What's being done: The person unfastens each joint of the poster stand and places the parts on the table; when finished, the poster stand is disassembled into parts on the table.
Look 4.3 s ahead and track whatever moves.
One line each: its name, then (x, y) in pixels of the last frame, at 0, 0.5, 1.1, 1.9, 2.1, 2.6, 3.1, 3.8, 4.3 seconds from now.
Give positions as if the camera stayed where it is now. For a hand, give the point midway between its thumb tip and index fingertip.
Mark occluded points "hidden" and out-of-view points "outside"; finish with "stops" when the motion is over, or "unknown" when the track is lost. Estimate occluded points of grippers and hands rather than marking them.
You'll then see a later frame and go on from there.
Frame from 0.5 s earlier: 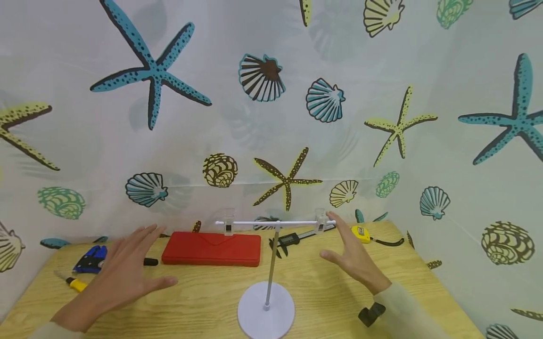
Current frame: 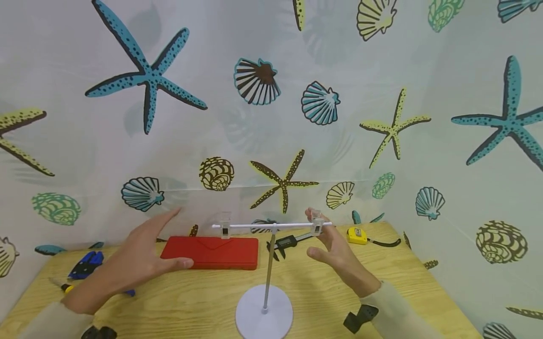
left hand: (185, 226) (204, 212) (231, 206) (250, 222) stops
right hand: (291, 220) (278, 220) (263, 223) (256, 228) stops

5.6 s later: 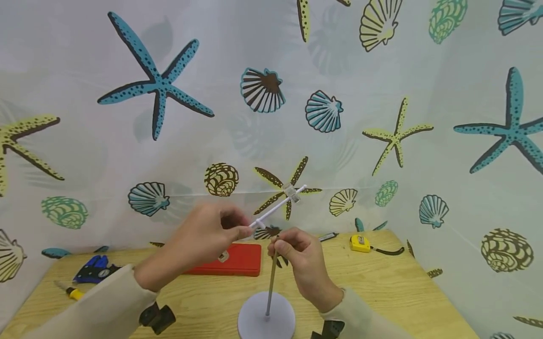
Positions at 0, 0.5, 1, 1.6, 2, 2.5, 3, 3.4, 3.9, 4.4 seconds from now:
white crossbar with two clear clips: (256, 222) (246, 242) (227, 268) (221, 299) (217, 315) (217, 320) stops
left hand: (241, 227) (232, 245) (218, 268) (211, 297) (209, 310) (208, 315) (208, 316) (208, 314) (221, 291) (256, 299)

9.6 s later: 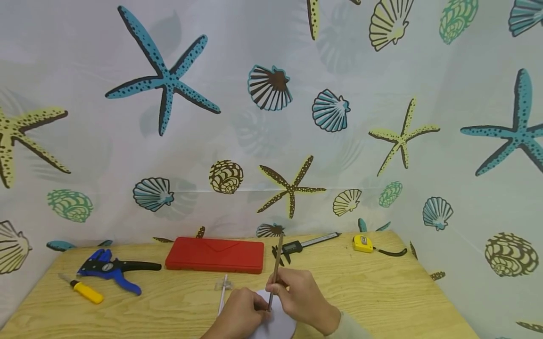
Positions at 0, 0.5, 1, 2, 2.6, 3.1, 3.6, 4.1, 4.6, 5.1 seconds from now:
thin metal rod: (276, 272) (274, 272) (275, 272) (276, 272) (278, 269) (276, 271) (284, 267) (302, 234) (315, 229) (323, 239)
right hand: (253, 274) (253, 274) (254, 271) (254, 272) (255, 270) (257, 269) (264, 258) (277, 232) (291, 227) (299, 232)

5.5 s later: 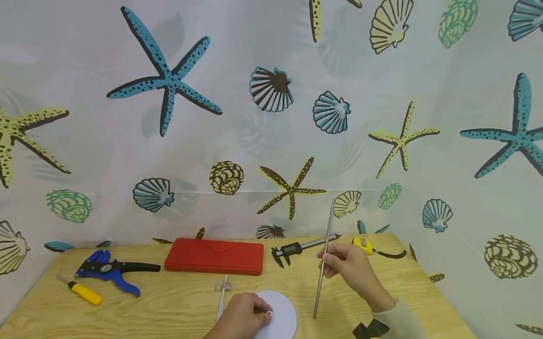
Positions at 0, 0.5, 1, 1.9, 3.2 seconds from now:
thin metal rod: (323, 261) (317, 286) (314, 296) (304, 303) hidden
right hand: (301, 247) (294, 269) (291, 281) (287, 296) unknown

